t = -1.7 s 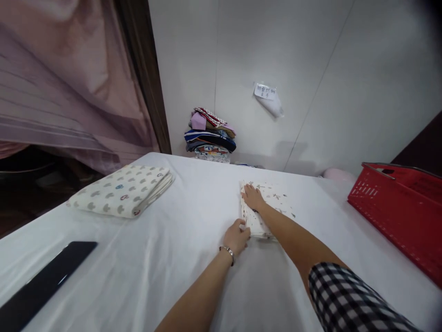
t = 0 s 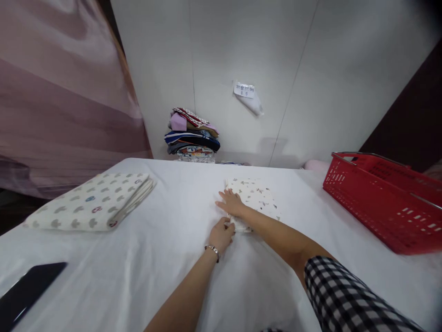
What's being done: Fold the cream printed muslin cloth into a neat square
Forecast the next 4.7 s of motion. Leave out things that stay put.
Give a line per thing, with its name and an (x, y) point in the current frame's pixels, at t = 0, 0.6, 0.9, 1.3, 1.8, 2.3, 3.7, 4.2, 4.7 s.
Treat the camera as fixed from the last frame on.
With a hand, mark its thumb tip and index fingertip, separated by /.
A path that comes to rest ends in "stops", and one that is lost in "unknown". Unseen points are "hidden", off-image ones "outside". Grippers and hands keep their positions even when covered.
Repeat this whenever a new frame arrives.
cream muslin cloth with small colorful prints: (251, 202) (252, 203) (251, 203) (251, 203) (251, 203) (251, 211) (252, 217) stops
left hand: (233, 224)/(232, 223) (233, 225)/(232, 224) (233, 225)/(233, 224) (232, 224)/(232, 224) (229, 223)/(226, 219) (224, 225)/(223, 222) (227, 226)/(225, 222) (226, 229)/(225, 224) (224, 229)/(226, 230)
right hand: (215, 205)/(218, 194) (221, 208)/(222, 198) (235, 200)/(238, 191) (259, 194)/(262, 188) (268, 202)/(274, 198) (266, 208)/(269, 196) (238, 183)/(235, 183) stops

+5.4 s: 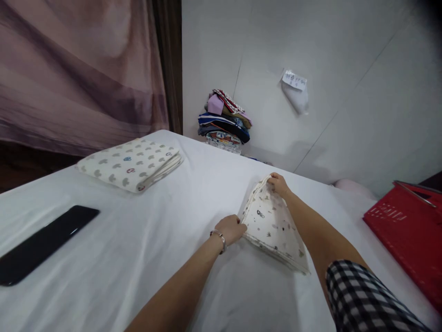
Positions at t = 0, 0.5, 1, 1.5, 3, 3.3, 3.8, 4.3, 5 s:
cream muslin cloth with small colorful prints: (272, 226) (270, 225) (269, 224) (271, 222) (276, 219) (276, 218) (281, 220) (283, 223) (283, 223)
left hand: (242, 228)/(241, 229) (243, 227)/(242, 227) (241, 227)/(241, 228) (242, 228)/(242, 229) (245, 221)/(241, 222) (247, 220)/(242, 220) (250, 224)/(246, 221) (251, 221)/(248, 216) (252, 238)/(246, 234)
right hand: (269, 180)/(268, 179) (259, 181)/(257, 181) (260, 181)/(259, 176) (251, 185)/(254, 179) (306, 243)/(307, 236) (301, 243)/(309, 236) (310, 247)/(315, 238) (251, 239)/(252, 227) (261, 233)/(259, 221)

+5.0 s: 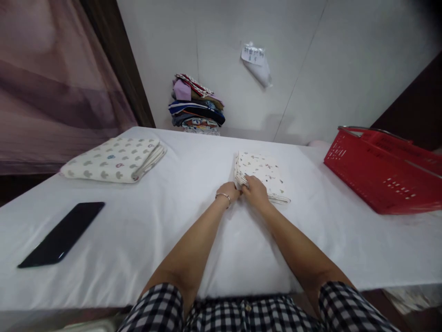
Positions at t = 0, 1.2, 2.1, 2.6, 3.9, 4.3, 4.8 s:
left hand: (241, 193)/(236, 192) (238, 187)/(231, 181) (237, 182)/(234, 184) (236, 183)/(235, 185) (239, 190)/(232, 185) (238, 191)/(232, 186) (237, 192)/(235, 186)
right hand: (245, 186)/(243, 179) (241, 190)/(237, 185) (277, 202)/(277, 190) (283, 200)/(281, 192) (247, 190)/(243, 186) (238, 159)/(239, 154) (232, 160)/(236, 154)

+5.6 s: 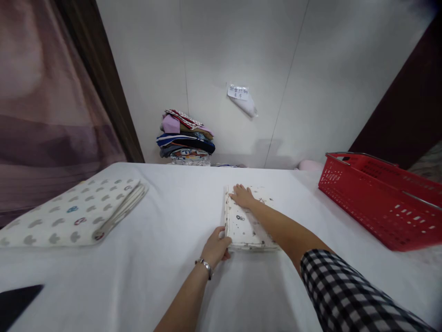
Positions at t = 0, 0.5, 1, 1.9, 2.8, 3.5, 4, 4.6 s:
cream muslin cloth with small colorful prints: (251, 218) (251, 217) (253, 214) (252, 215) (234, 233) stops
left hand: (230, 240)/(229, 231) (230, 241)/(229, 231) (231, 238)/(229, 230) (232, 237)/(228, 230) (190, 222)/(182, 218) (189, 222)/(181, 217) (192, 219)/(183, 213) (191, 219)/(185, 214)
right hand: (230, 192)/(234, 185) (224, 197)/(228, 189) (217, 207)/(221, 199) (255, 204)/(258, 197) (263, 235)/(274, 218) (248, 201)/(251, 195) (250, 204)/(253, 198) (225, 229)/(222, 215)

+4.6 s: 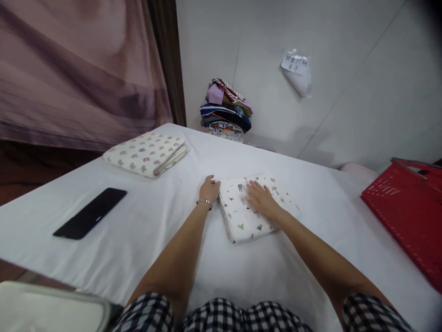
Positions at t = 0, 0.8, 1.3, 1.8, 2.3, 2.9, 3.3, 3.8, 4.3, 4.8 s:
left hand: (219, 182)/(214, 176) (223, 199)/(222, 203) (224, 202)/(223, 208) (221, 200)/(221, 204) (223, 201)/(222, 194) (222, 200)/(222, 195) (224, 202)/(220, 194) (224, 202)/(225, 186) (225, 204)/(226, 193) (225, 203)/(226, 192)
right hand: (246, 198)/(245, 186) (230, 214)/(230, 216) (231, 212)/(230, 215) (231, 202)/(228, 205) (223, 188)/(223, 192) (222, 188)/(218, 190) (233, 190)/(225, 185) (234, 197)/(236, 187) (250, 182)/(254, 174) (266, 185)/(270, 176)

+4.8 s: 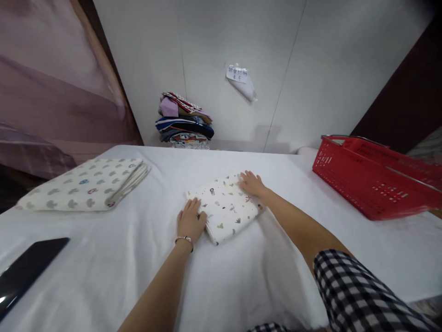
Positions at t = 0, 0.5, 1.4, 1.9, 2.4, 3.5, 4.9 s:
cream muslin cloth with small colorful prints: (225, 205) (227, 203) (247, 206) (249, 211) (248, 212) (248, 213) (254, 206)
left hand: (201, 212)/(201, 201) (202, 211)/(202, 200) (217, 215)/(218, 206) (213, 214)/(215, 211) (231, 230)/(224, 236) (227, 227)/(224, 234) (210, 193)/(208, 194)
right hand: (238, 183)/(240, 174) (258, 186)/(259, 189) (278, 196)/(280, 198) (256, 218)/(254, 220) (237, 235)/(238, 240) (232, 231)/(227, 224) (220, 250)/(218, 224)

